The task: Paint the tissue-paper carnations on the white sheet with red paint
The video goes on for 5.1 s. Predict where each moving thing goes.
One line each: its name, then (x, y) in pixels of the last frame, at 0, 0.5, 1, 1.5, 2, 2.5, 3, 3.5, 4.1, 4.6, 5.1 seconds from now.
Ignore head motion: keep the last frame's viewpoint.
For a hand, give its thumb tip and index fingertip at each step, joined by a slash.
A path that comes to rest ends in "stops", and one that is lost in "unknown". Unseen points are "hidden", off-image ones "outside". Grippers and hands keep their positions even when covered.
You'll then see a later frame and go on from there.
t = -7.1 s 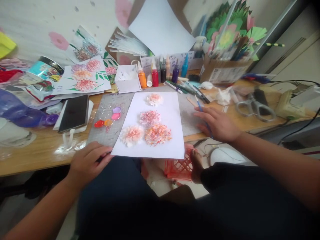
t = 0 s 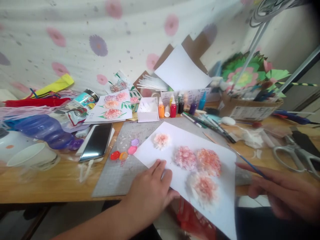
white sheet with tissue-paper carnations: (191, 167) (192, 155) stops
thin blue paintbrush: (238, 130) (262, 116) (190, 129) (190, 129) (192, 128) (189, 131) (191, 130) (189, 130) (190, 130) (188, 132) (286, 105)
left hand: (174, 195)/(168, 174) (164, 144)/(169, 147) (165, 148)/(164, 152) (166, 146)/(165, 151) (164, 144)/(166, 146) (163, 144)/(166, 146) (164, 145)/(166, 145) (164, 143)/(166, 147) (165, 141)/(166, 144) (165, 138)/(166, 142) (165, 139)/(164, 144)

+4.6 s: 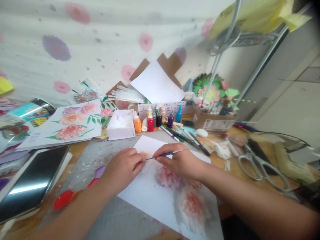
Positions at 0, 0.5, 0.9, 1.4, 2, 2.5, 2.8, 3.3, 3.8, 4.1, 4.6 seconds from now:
thin blue paintbrush: (166, 154) (245, 123) (221, 130) (209, 139) (192, 144) (182, 151) (171, 155) (168, 157) (167, 156) (165, 156) (160, 157)
small white tissue piece: hidden hidden hidden hidden (125, 141) (136, 164) (136, 167) (145, 166) stops
left hand: (142, 161)/(144, 165) (142, 162)/(141, 168) (136, 160)/(138, 163) (129, 121)/(127, 117) (124, 141)/(122, 144) (137, 161)/(137, 167) (138, 156)/(138, 163) (142, 159)/(144, 162) (145, 160)/(145, 164) (144, 161)/(144, 163) (143, 166)/(145, 165)
right hand: (155, 157)/(155, 157) (224, 121)/(218, 124) (204, 132)/(203, 140) (192, 139)/(191, 145) (177, 148)/(181, 153) (168, 154)/(167, 157) (156, 158)/(157, 163) (154, 160)/(153, 162) (154, 159)/(154, 163) (153, 160)/(151, 163) (150, 161)/(148, 164)

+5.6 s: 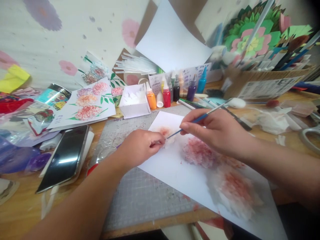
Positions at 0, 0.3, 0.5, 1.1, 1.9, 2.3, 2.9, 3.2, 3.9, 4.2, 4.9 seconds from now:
thin blue paintbrush: (199, 119) (191, 128) (199, 124) (194, 128) (188, 135) (187, 137) (186, 136) (188, 135) (195, 129) (196, 137) (197, 132)
small white tissue piece: hidden hidden hidden hidden hidden hidden hidden hidden (163, 128) (168, 133) (166, 141)
left hand: (158, 145)/(162, 147) (159, 144)/(162, 144) (159, 146)/(166, 141) (159, 146)/(167, 142) (148, 134)/(152, 137) (134, 95)/(132, 93) (140, 97)/(139, 92) (141, 95)/(139, 92) (163, 132)/(158, 138) (164, 134)/(159, 141) (161, 141)/(158, 148)
right hand: (181, 124)/(185, 134) (176, 134)/(176, 139) (181, 129)/(184, 138) (178, 134)/(177, 139) (177, 137)/(172, 140) (177, 140)/(171, 144) (176, 139)/(170, 142) (179, 139)/(173, 142) (185, 133)/(181, 138) (184, 141)/(176, 144) (184, 138)/(179, 139)

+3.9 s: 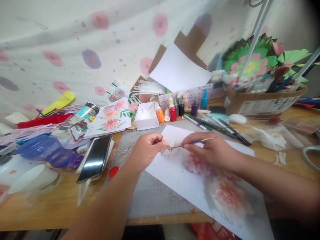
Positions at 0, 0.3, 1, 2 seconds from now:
thin blue paintbrush: (193, 142) (193, 149) (194, 145) (213, 125)
small white tissue piece: (169, 139) (173, 144) (171, 150) (170, 153)
left hand: (168, 143)/(164, 147) (169, 145)/(165, 150) (168, 150)/(164, 156) (159, 142)/(162, 142)
right hand: (185, 145)/(182, 148) (184, 151)/(178, 153) (184, 148)/(181, 149) (198, 128)/(203, 137)

